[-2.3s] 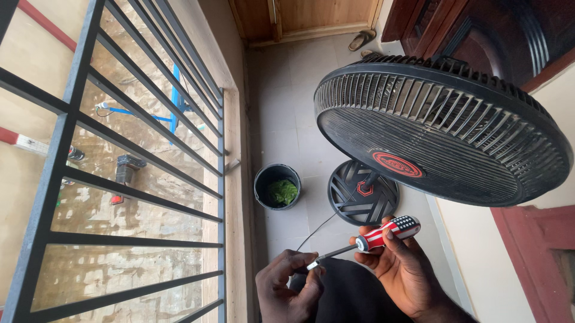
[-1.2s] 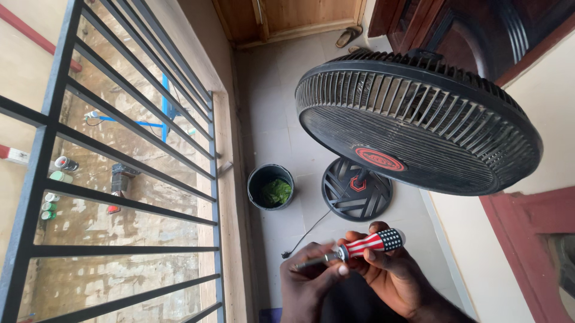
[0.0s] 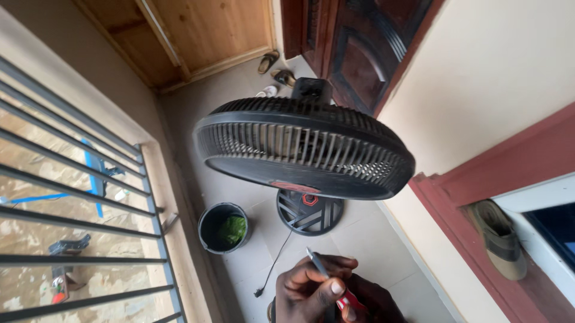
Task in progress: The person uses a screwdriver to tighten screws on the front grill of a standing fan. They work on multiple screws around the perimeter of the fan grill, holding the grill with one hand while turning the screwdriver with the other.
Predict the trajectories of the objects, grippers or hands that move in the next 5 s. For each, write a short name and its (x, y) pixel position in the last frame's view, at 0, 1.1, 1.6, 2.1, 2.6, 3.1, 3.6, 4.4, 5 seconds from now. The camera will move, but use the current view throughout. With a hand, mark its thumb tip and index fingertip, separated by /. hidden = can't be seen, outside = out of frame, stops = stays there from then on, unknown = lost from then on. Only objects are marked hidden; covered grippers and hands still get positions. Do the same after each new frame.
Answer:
screwdriver with stars-and-stripes handle: (341, 294) (353, 234) (357, 222) (354, 218) (355, 215) (357, 206) (369, 205) (364, 206) (356, 204)
black standing fan: (304, 153) (304, 153) (313, 144) (314, 140) (316, 135) (314, 131) (321, 119) stops
left hand: (339, 281)/(338, 284) (337, 189)/(329, 166) (329, 132)/(330, 114) (325, 132)/(324, 118) (327, 131)/(326, 117) (323, 130)/(322, 120) (342, 178)/(325, 179) (358, 162)/(368, 176) (353, 166)/(365, 174)
right hand: (345, 309)/(333, 282) (357, 241)/(361, 219) (360, 224)/(361, 197) (356, 213)/(358, 194) (357, 212)/(355, 191) (352, 213)/(365, 182) (370, 225)/(376, 195) (369, 242)/(372, 216) (389, 231)/(352, 213)

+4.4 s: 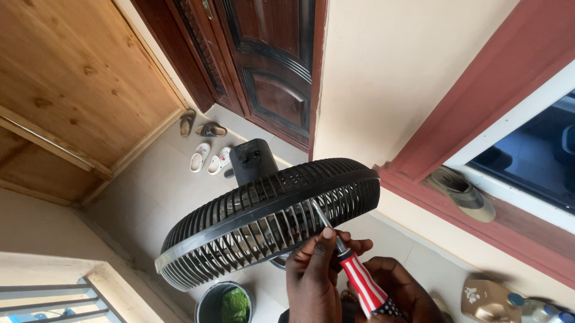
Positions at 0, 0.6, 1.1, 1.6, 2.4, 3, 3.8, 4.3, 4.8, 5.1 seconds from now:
screwdriver with stars-and-stripes handle: (354, 269) (346, 272) (352, 286) (349, 301) (356, 306) (343, 274) (346, 274) (344, 275) (347, 271) (348, 269)
black standing fan: (271, 217) (271, 217) (271, 217) (271, 217) (271, 217) (277, 224) (276, 228) (275, 229) stops
left hand: (327, 233)/(344, 243) (324, 238)/(340, 241) (340, 248)/(352, 260) (341, 269)/(354, 283) (350, 271)/(361, 285) (274, 226)/(258, 205) (279, 232)/(256, 208) (277, 231)/(254, 207) (275, 232)/(253, 207) (274, 234)/(258, 213)
right hand: (376, 303)/(364, 263) (390, 286)/(343, 271) (379, 296)/(347, 275) (378, 299)/(348, 278) (381, 304)/(351, 287) (353, 290)/(333, 276) (355, 283)/(334, 271) (353, 281)/(332, 272) (361, 277)/(331, 270) (364, 271)/(334, 270)

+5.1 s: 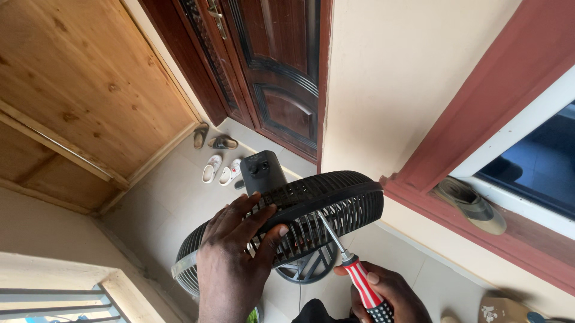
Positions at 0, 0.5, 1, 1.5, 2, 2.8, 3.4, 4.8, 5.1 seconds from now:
screwdriver with stars-and-stripes handle: (355, 271) (365, 262) (370, 266) (355, 270) (349, 270) (350, 270) (353, 275) stops
black standing fan: (280, 223) (283, 224) (286, 223) (279, 217) (274, 221) (272, 241) (275, 254) (285, 263) (291, 266)
left hand: (283, 231)/(268, 211) (288, 231)/(273, 211) (288, 228)/(275, 209) (336, 266)/(328, 240) (350, 262)/(326, 225) (325, 250)/(292, 214) (326, 277)/(285, 236) (307, 259)/(292, 224) (312, 262)/(293, 226)
right hand: (371, 272)/(341, 272) (373, 286)/(371, 259) (387, 291)/(376, 264) (359, 292)/(359, 259) (357, 273)/(353, 258) (354, 277)/(348, 244) (363, 303)/(351, 264) (356, 300)/(348, 250) (358, 301)/(349, 253)

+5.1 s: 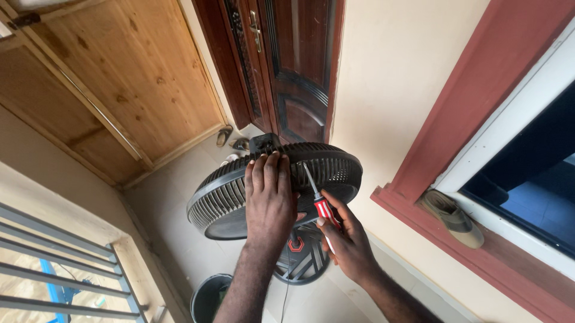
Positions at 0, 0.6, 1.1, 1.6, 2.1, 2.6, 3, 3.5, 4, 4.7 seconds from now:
right hand: (320, 223)/(322, 194) (327, 218)/(325, 195) (340, 212)/(323, 199) (349, 207)/(325, 202) (335, 212)/(325, 200) (348, 220)/(333, 206) (334, 218)/(333, 197) (331, 223)/(322, 216) (334, 221)/(322, 214) (335, 220)/(323, 214)

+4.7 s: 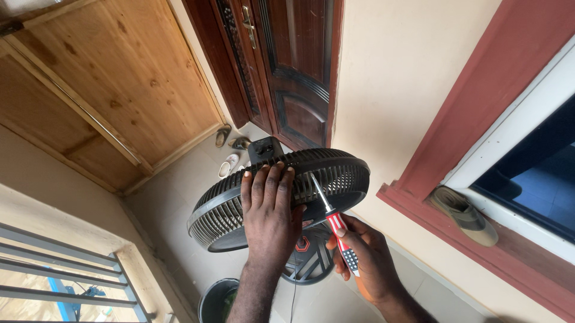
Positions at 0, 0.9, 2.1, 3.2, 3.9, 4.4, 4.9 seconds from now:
right hand: (342, 229)/(329, 222) (352, 224)/(336, 224) (347, 228)/(341, 203) (344, 239)/(349, 210) (367, 231)/(333, 225) (341, 239)/(346, 214) (361, 229)/(329, 221)

